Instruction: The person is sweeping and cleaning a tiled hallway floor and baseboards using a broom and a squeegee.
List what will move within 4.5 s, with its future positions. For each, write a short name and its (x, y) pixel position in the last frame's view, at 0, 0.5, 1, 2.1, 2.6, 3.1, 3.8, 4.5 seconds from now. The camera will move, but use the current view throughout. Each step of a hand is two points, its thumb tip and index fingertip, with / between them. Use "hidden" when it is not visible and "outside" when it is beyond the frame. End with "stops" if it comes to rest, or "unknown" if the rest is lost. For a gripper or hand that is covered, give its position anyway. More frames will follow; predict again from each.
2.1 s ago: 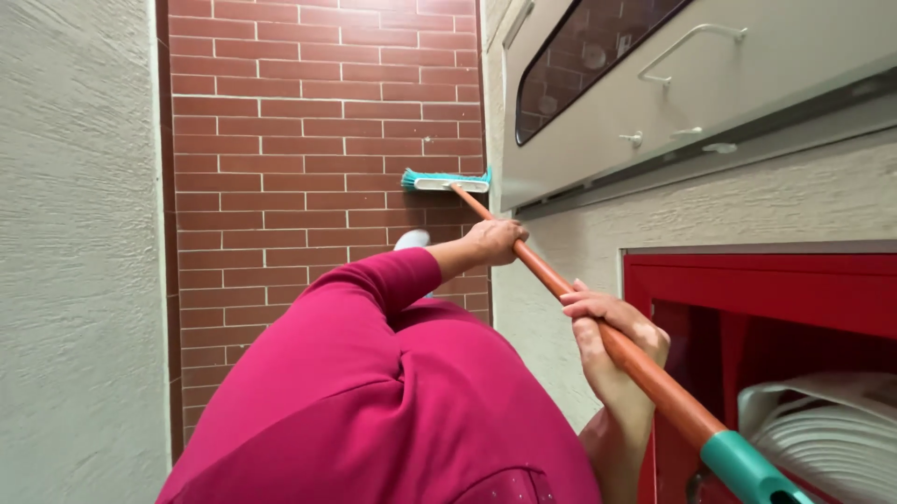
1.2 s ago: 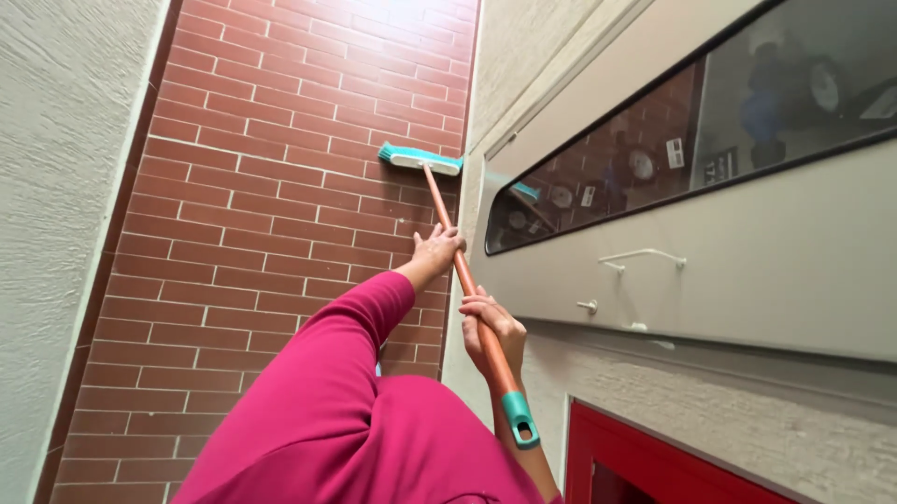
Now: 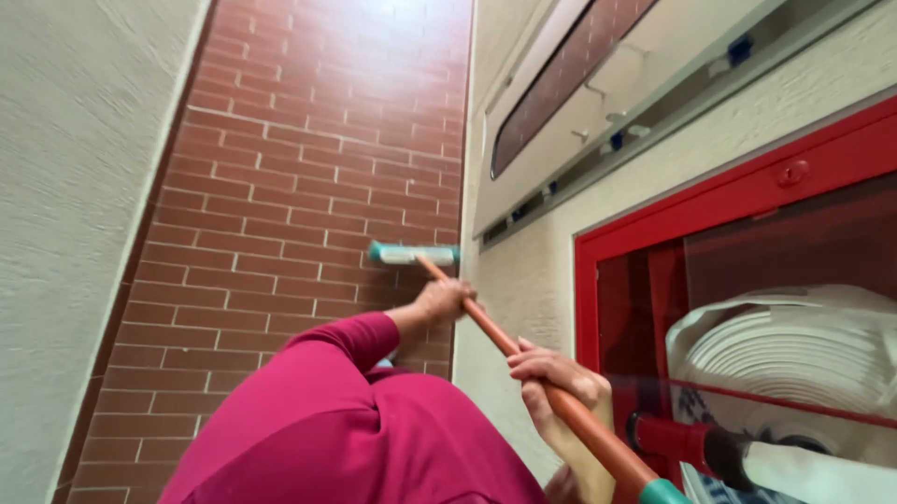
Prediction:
teal broom with orange handle: (476, 312) (468, 234) (482, 314) (474, 331) (479, 334) outside outside (501, 496)
left hand: (480, 307)/(469, 305) (468, 243)/(467, 228) (492, 307)/(477, 301) (483, 305)/(467, 299) (465, 336)/(482, 311) (473, 484)/(467, 463) (501, 480)/(482, 474) (499, 458)/(490, 443)
right hand: (527, 376)/(517, 369) (482, 273)/(478, 269) (511, 372)/(503, 365) (494, 397)/(491, 395) (495, 387)/(490, 383) outside outside outside

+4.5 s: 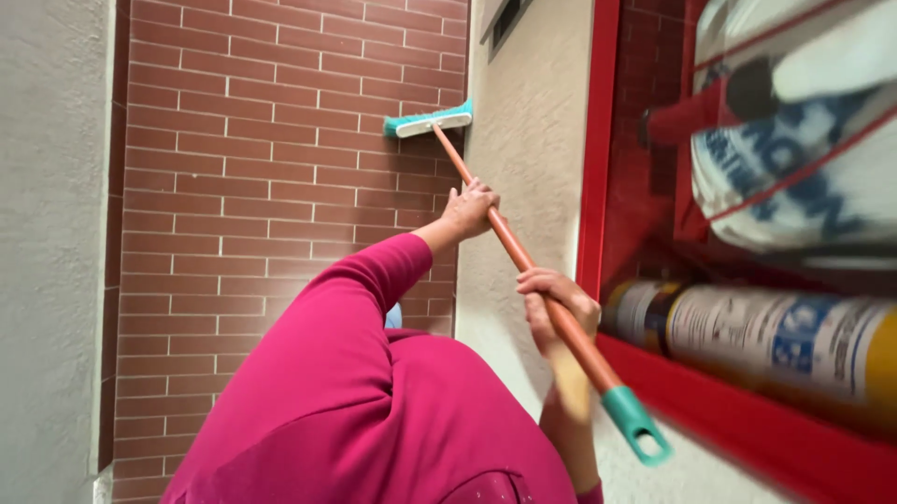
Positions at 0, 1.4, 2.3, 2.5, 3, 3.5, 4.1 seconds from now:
teal broom with orange handle: (502, 228) (486, 287) (475, 460) outside outside outside outside
left hand: (503, 223)/(494, 212) (485, 254)/(482, 244) (456, 397)/(469, 381) (465, 460)/(469, 436) (478, 475)/(465, 460) (452, 460)/(462, 440) outside
right hand: (531, 291)/(525, 287) (495, 359)/(491, 357) outside outside outside outside outside

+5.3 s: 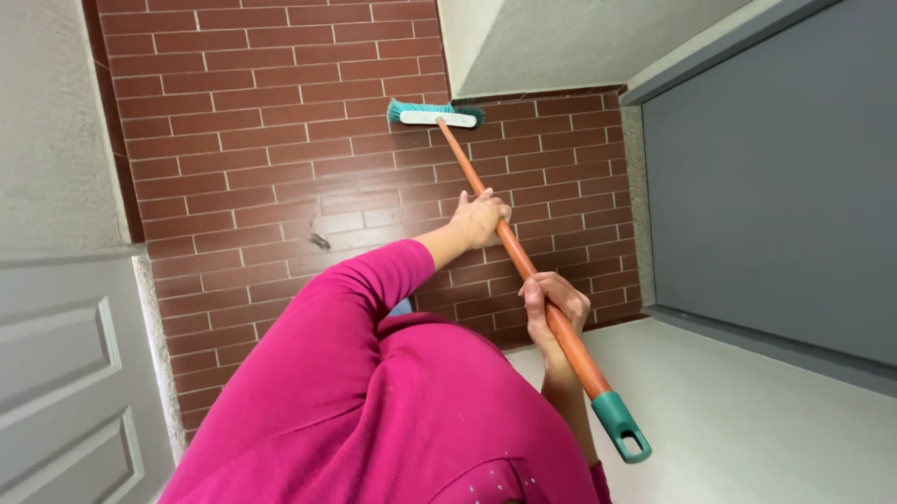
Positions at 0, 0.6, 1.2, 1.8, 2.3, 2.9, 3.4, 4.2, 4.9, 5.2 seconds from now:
teal broom with orange handle: (507, 237) (527, 399) outside outside outside outside outside outside outside outside
left hand: (502, 241)/(504, 221) (529, 368)/(517, 348) (500, 466)/(491, 441) outside outside outside outside outside outside outside
right hand: (530, 280)/(530, 298) (558, 495)/outside outside outside outside outside outside outside outside outside

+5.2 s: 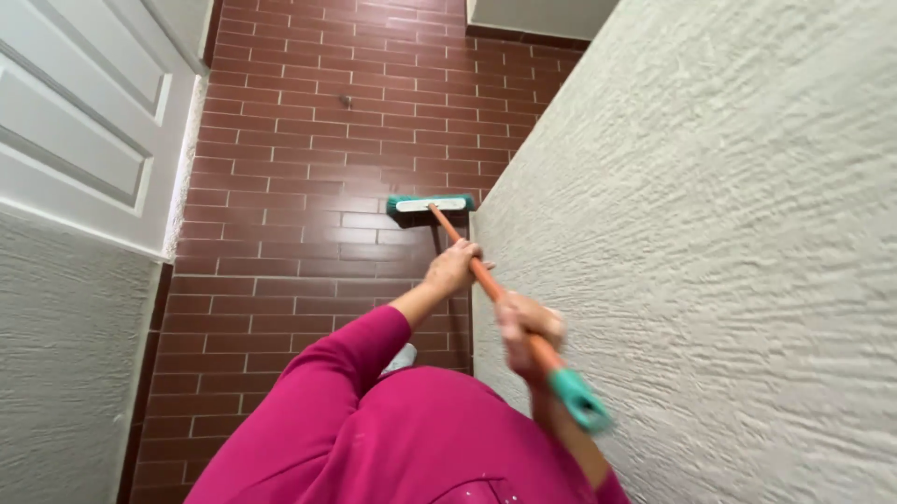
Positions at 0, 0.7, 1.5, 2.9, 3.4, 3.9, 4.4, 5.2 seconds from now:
teal broom with orange handle: (481, 272) (473, 286) (376, 239) outside outside (498, 47) (623, 41) outside
left hand: (491, 268)/(477, 260) (490, 279)/(476, 275) (397, 224)/(380, 230) outside (506, 11)/(508, 8) (489, 65)/(491, 83) (594, 85)/(601, 84) (408, 30)/(409, 28)
right hand: (526, 315)/(527, 328) (511, 322)/(515, 352) (454, 291)/(461, 299) outside outside outside/(516, 4) outside outside

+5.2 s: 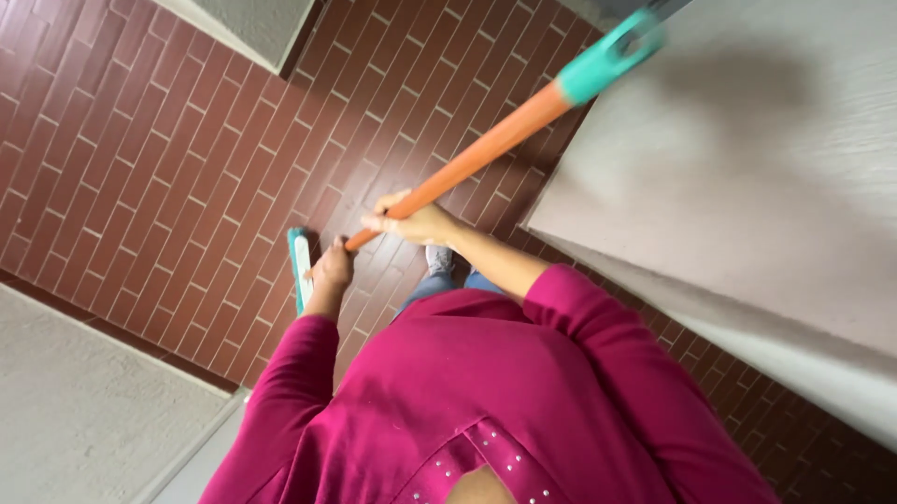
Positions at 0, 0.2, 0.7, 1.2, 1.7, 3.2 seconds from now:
teal broom with orange handle: (359, 239) (361, 265) (459, 159) (606, 31) outside (555, 53)
left hand: (355, 248)/(347, 241) (365, 268)/(354, 263) (449, 168)/(444, 162) (583, 56)/(585, 42) (613, 27)/(605, 13) (528, 62)/(525, 69)
right hand: (368, 219)/(376, 223) (365, 255)/(367, 252) (485, 143)/(485, 145) outside outside (599, 5)/(598, 8)

